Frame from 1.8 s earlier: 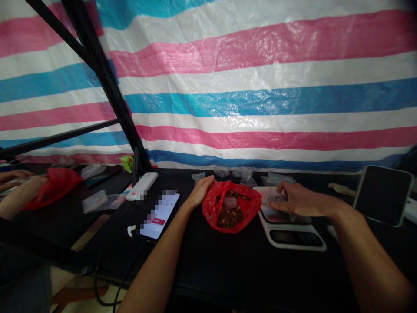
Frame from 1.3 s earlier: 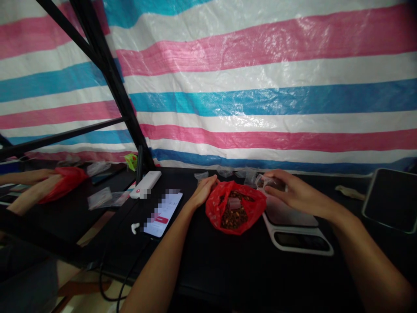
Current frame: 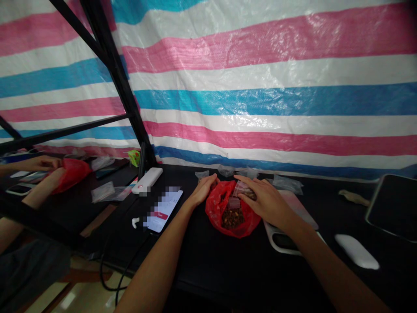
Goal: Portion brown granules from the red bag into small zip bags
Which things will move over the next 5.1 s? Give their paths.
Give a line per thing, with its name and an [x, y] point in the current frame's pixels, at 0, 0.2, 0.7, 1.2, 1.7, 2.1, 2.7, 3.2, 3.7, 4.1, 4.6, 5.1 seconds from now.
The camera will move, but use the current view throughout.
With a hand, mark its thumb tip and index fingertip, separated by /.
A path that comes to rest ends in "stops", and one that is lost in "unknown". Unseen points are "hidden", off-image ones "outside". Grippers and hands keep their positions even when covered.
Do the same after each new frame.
small clear zip bag of granules: [244, 190] [244, 190] [247, 190] [280, 200] [282, 198] [282, 198] [279, 195] [256, 188] [248, 183] [239, 188] [222, 184] [225, 185]
small clear plastic scoop cup: [234, 203] [234, 203] [234, 203] [234, 203] [234, 203] [234, 203] [234, 203] [234, 203] [234, 203] [234, 203] [232, 204] [237, 188]
left hand: [217, 173]/[221, 187] [216, 173]/[221, 187] [216, 173]/[221, 187] [216, 173]/[220, 186] [216, 173]/[219, 186] [216, 173]/[220, 186] [217, 173]/[220, 186] [217, 173]/[221, 186] [214, 167]/[219, 172] [238, 182]/[239, 182] [219, 168]/[219, 179] unknown
right hand: [242, 193]/[234, 176] [244, 193]/[234, 177] [245, 191]/[235, 179] [269, 193]/[268, 197] [289, 177]/[277, 176] [293, 177]/[285, 179] [276, 203]/[271, 185] [254, 191]/[244, 182] [244, 186]/[244, 180] [234, 193]/[237, 188] [233, 210]/[225, 204] [242, 193]/[237, 186]

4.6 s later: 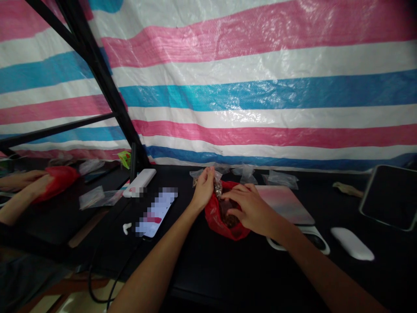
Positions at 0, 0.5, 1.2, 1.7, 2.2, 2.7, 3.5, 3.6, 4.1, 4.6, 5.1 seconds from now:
small clear zip bag of granules: [217, 183] [220, 184] [223, 186] [219, 178] [232, 187] [232, 189] [276, 198] [280, 200] [280, 200] [279, 200] [274, 195]
small clear plastic scoop cup: [227, 203] [233, 186] [230, 184] [230, 192] [224, 208] stops
right hand: [229, 210]/[221, 203] [238, 191]/[232, 184] [238, 187]/[225, 178] [233, 195]/[228, 185] [241, 179]/[238, 176] [239, 179]/[242, 173] [265, 177]/[260, 177] [270, 170]/[265, 172] [275, 171]/[274, 180] [270, 187]/[273, 187] [269, 207]/[264, 187]

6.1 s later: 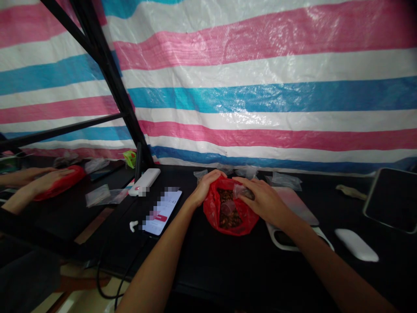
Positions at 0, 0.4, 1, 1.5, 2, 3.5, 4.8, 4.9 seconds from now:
small clear zip bag of granules: [243, 191] [244, 191] [282, 196] [285, 200] [286, 201] [248, 185] [240, 192] [242, 193]
left hand: [221, 173]/[227, 179] [221, 173]/[227, 179] [212, 167]/[221, 175] [211, 165]/[219, 175] [208, 164]/[216, 173] [240, 180]/[240, 176] [244, 187]/[240, 186] [244, 186]/[240, 185]
right hand: [242, 193]/[232, 179] [240, 192]/[233, 179] [274, 197]/[267, 185] [281, 175]/[278, 179] [280, 193]/[272, 179] [239, 187]/[246, 173] [247, 185]/[247, 173] [248, 184]/[249, 174]

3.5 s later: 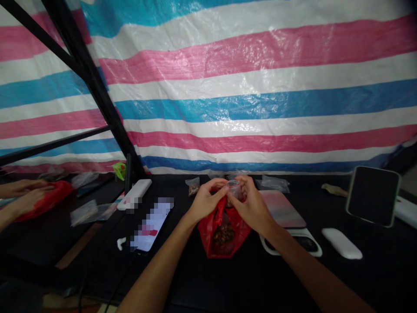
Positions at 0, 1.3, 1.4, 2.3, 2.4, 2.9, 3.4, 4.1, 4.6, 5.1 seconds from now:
small clear zip bag of granules: [236, 190] [229, 198] [231, 199] [232, 196] [231, 192] [192, 187] hidden hidden hidden [192, 186]
small clear zip bag: hidden hidden hidden hidden hidden [215, 176] [215, 176] [213, 177] [216, 184] [203, 175]
left hand: [228, 187]/[229, 182] [233, 193]/[229, 192] [232, 192]/[229, 191] [230, 188]/[231, 188] [219, 180]/[221, 180] [175, 178]/[172, 175] [209, 187]/[214, 181] [204, 184]/[208, 177] [212, 186]/[215, 176] [200, 180]/[201, 178]
right hand: [229, 193]/[234, 179] [235, 191]/[235, 179] [236, 189]/[237, 180] [235, 188]/[237, 178] [236, 188]/[239, 174] [237, 188]/[231, 186] [234, 192]/[228, 194] [220, 180]/[217, 179] [227, 189]/[219, 182] [221, 228]/[215, 217]

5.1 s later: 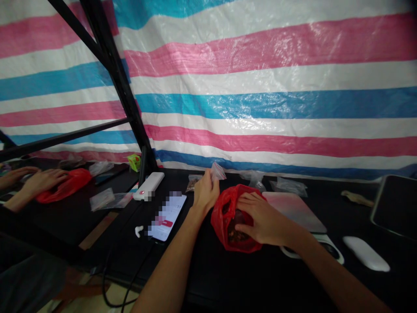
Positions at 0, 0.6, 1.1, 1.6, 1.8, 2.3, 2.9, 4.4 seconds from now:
small clear plastic scoop cup: [242, 217] [252, 204] [248, 208] [244, 206] [245, 209] [240, 210] [250, 187] [245, 186]
small clear zip bag: [218, 172] [225, 182] [223, 180] [222, 178] [220, 179] [221, 177] [221, 177] [235, 189]
left hand: [215, 177]/[216, 175] [228, 197]/[229, 188] [222, 185]/[224, 185] [223, 185]/[228, 182] [222, 185]/[227, 184] [225, 185]/[226, 186] [225, 181]/[225, 177] [244, 193]/[240, 185]
right hand: [237, 226]/[231, 215] [248, 208]/[244, 203] [251, 211]/[239, 204] [241, 210]/[235, 201] [247, 212]/[234, 204] [240, 211]/[235, 203] [247, 192]/[247, 184] [249, 189]/[244, 181]

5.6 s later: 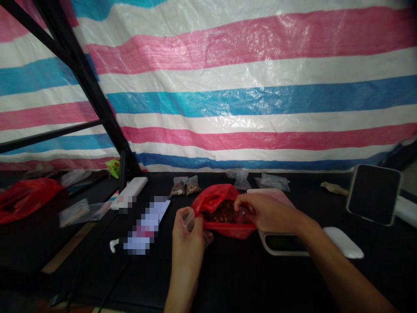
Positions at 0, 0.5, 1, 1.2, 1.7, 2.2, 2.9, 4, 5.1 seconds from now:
small clear plastic scoop cup: [243, 211] [229, 214] [220, 213] [221, 213] [225, 199] [227, 194] [231, 202] [223, 199] [219, 194]
small clear zip bag: [190, 220] [194, 220] [191, 214] [192, 215] [202, 209] [221, 199] [201, 189] [201, 189] [212, 199]
left hand: [202, 212]/[195, 210] [202, 219]/[199, 214] [205, 215]/[202, 210] [207, 212]/[203, 208] [212, 206]/[211, 207] [231, 200]/[229, 195] [207, 193]/[202, 186] [208, 189]/[207, 187] [219, 201]/[215, 195]
right hand: [252, 215]/[236, 214] [242, 221]/[233, 215] [227, 218]/[221, 211] [228, 219]/[218, 213] [230, 208]/[225, 200] [237, 195]/[222, 189] [242, 206]/[229, 201] [230, 205]/[222, 196] [224, 198]/[218, 191]

